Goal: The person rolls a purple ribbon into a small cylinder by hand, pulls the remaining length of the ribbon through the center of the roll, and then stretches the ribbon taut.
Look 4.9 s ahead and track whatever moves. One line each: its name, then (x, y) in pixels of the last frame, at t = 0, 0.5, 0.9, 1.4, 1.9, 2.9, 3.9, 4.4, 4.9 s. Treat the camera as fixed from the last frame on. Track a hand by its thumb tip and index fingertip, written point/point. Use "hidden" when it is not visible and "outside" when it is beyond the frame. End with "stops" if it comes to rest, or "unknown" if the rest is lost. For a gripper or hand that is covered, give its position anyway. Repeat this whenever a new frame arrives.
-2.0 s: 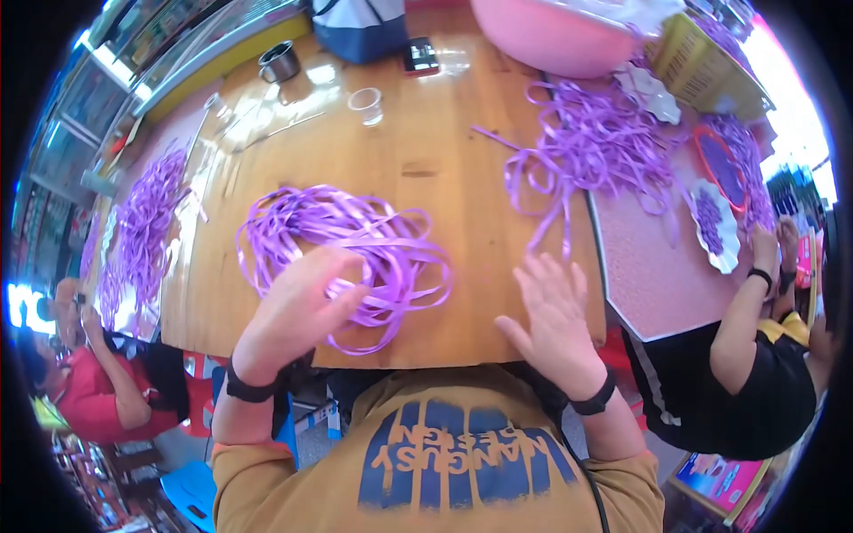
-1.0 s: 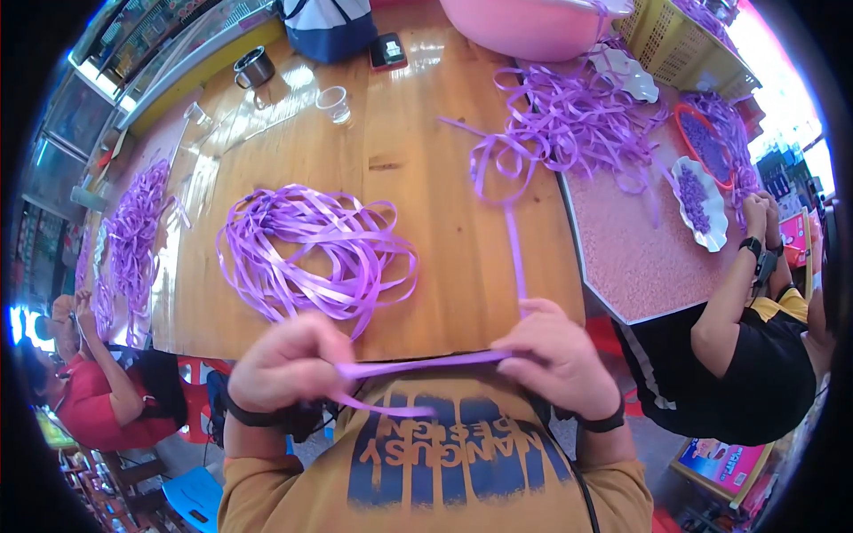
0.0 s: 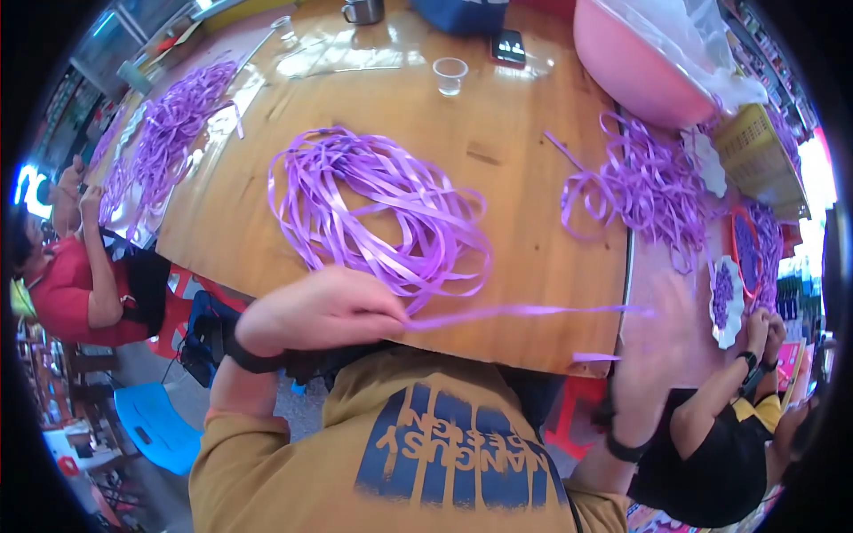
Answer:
purple satin ribbon strand: (533, 310) (623, 303) (627, 305) (641, 294) (624, 316) (606, 308) (618, 312) (613, 313) (611, 314)
left hand: (396, 330)/(400, 324) (496, 191)/(484, 195) (460, 82)/(446, 77) (486, 86)/(479, 82) (506, 351)/(532, 337) (487, 363)/(483, 354) (482, 355)/(481, 345) (482, 365)/(483, 360) (486, 361)/(488, 354)
right hand: (634, 325)/(649, 295) (528, 338)/(523, 325) (570, 356)/(566, 350) (599, 329)/(592, 325) (525, 357)/(522, 343) (506, 359)/(513, 352) (498, 357)/(505, 333) (499, 368)/(505, 358) (503, 365)/(508, 357)

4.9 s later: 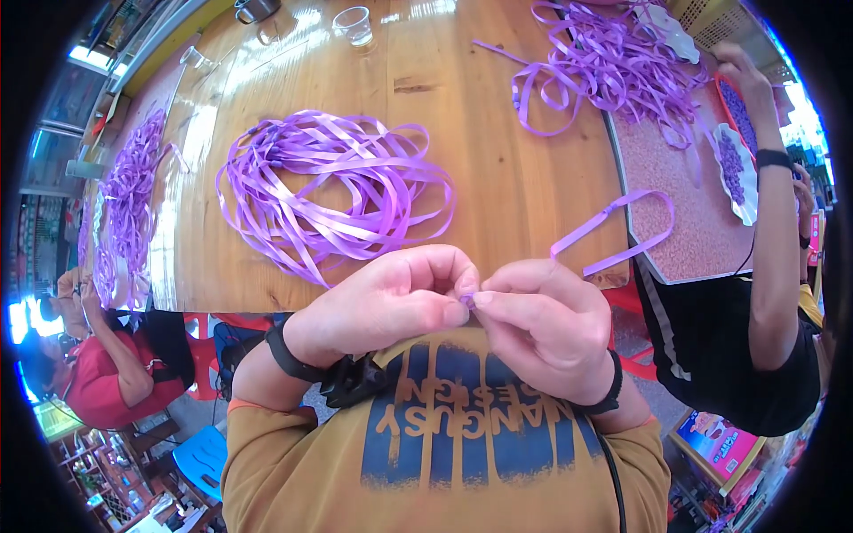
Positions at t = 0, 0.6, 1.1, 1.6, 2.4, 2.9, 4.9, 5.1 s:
purple satin ribbon strand: (604, 212) (602, 213) (602, 213) (598, 213) (588, 217) (599, 215) (469, 230) (471, 232)
left hand: (465, 308)/(468, 299) (464, 303)/(461, 293) (479, 287)/(491, 284) (471, 300)/(479, 291) (435, 298)/(451, 294) (442, 312)/(452, 307) (392, 327)/(391, 322) (393, 324)/(395, 318)
right hand: (491, 306)/(487, 297) (492, 298)/(492, 286) (510, 293)/(512, 284) (501, 298)/(507, 285) (496, 309)/(500, 308) (472, 330)/(475, 325) (409, 332)/(380, 261) (415, 322)/(393, 277)

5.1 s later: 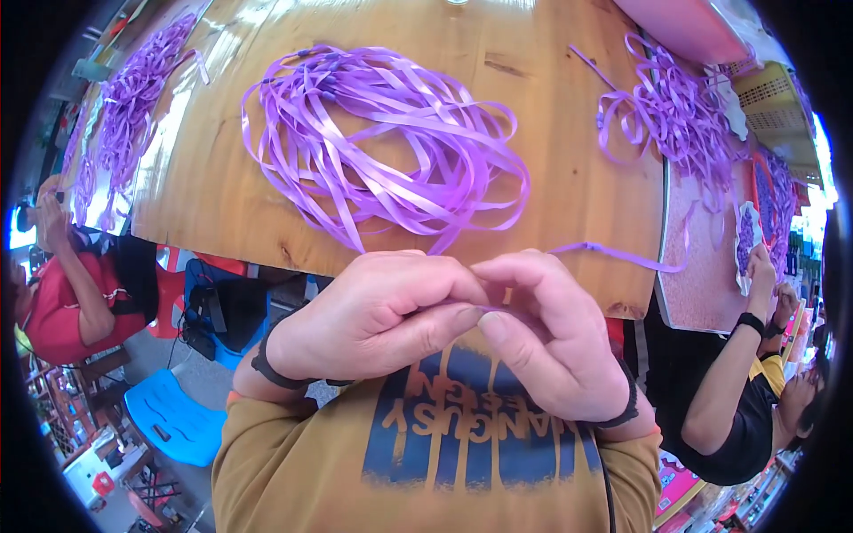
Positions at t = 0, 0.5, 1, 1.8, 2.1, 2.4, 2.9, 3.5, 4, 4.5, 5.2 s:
purple satin ribbon strand: (580, 247) (577, 241) (584, 243) (601, 241) (606, 244) stops
left hand: (467, 321)/(469, 315) (449, 297)/(440, 292) (465, 306)/(453, 305) (465, 324)/(449, 320) (481, 284)/(484, 273) (494, 295)/(490, 287) (503, 314)/(505, 305) (526, 327)/(527, 323) (529, 330)/(529, 314) (532, 317)/(555, 311) (564, 317)/(574, 303)
right hand: (491, 323)/(479, 269) (514, 302)/(511, 275) (490, 317)/(492, 294) (498, 307)/(507, 291) (493, 302)/(500, 288) (514, 291)/(528, 268) (527, 313)/(537, 307) (539, 327)/(551, 325) (545, 322)/(560, 318) (557, 317)/(579, 304) (576, 317)/(594, 306)

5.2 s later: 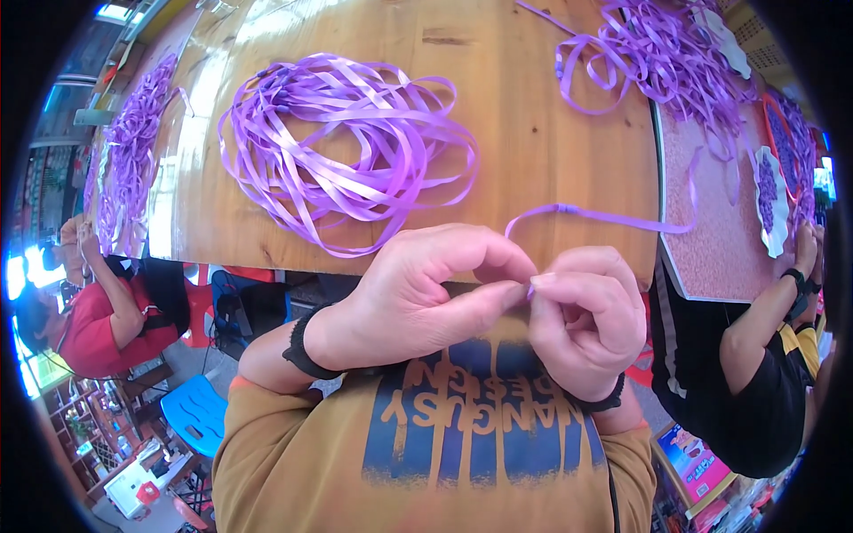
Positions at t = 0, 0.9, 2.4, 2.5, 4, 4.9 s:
purple satin ribbon strand: (554, 208) (553, 208) (518, 283) (526, 293) (368, 224) (511, 296)
left hand: (511, 294)/(523, 278) (464, 285)/(477, 278) (417, 246)/(431, 193) (467, 283)/(487, 231) (148, 240)/(148, 235) (475, 282)/(516, 241)
right hand: (536, 294)/(542, 279) (521, 309)/(535, 304) (555, 295)/(546, 276) (547, 299)/(537, 282) (718, 243)/(709, 237) (524, 326)/(531, 296)

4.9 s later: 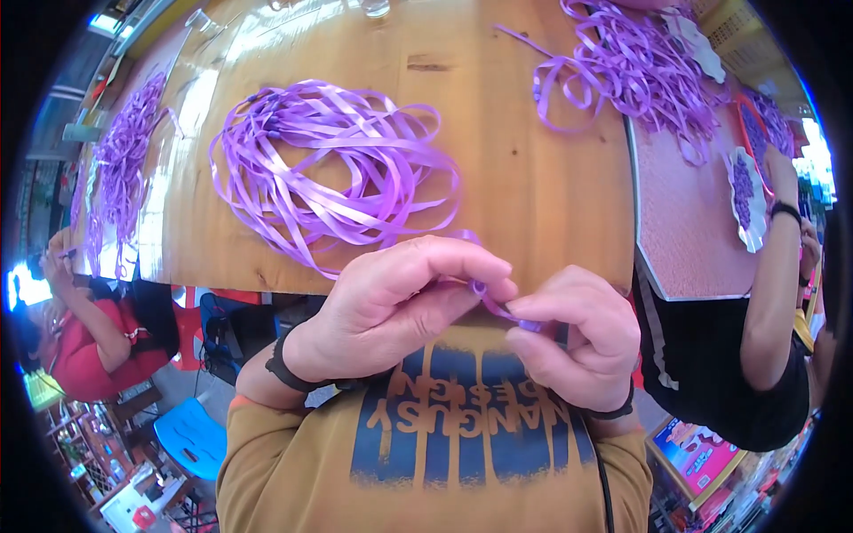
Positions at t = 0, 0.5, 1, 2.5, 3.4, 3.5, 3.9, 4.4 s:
purple satin ribbon strand: (498, 309) (481, 304) (479, 313) (461, 333) (461, 343) (461, 346) (468, 339) (478, 345)
left hand: (465, 299)/(500, 260) (467, 315)/(486, 258) (472, 325)/(478, 312) (445, 339)/(450, 324) (449, 351)/(451, 334) (449, 353)/(449, 335) (454, 343)/(458, 328) (462, 345)/(477, 329)
right hand: (512, 336)/(516, 309) (500, 329)/(502, 306) (489, 333)/(509, 311) (457, 362)/(481, 326) (460, 363)/(490, 352) (461, 367)/(484, 346) (491, 340)/(487, 327) (500, 348)/(505, 336)

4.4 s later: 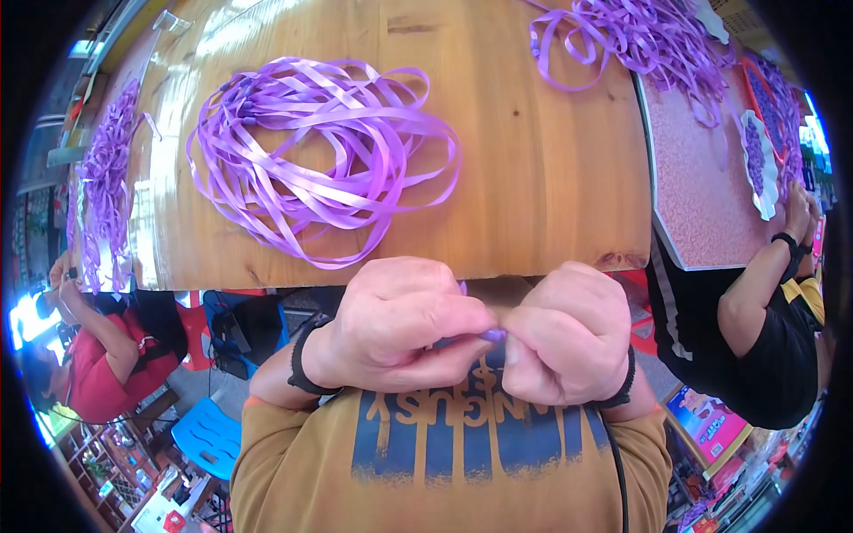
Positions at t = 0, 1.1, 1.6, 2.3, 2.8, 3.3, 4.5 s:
purple satin ribbon strand: (490, 334) (491, 307) (500, 315) (515, 289) (428, 197) (415, 198) (433, 220)
left hand: (473, 333)/(489, 318) (466, 320)/(471, 305) (475, 328)/(482, 314) (285, 252)/(301, 217) (148, 248)/(147, 214) (158, 235)/(158, 208) (172, 235)/(181, 216)
right hand: (515, 335)/(521, 323) (500, 321)/(499, 297) (508, 330)/(511, 305) (776, 227)/(772, 231) (743, 201)/(736, 209) (729, 195)/(725, 193) (735, 216)/(727, 228)

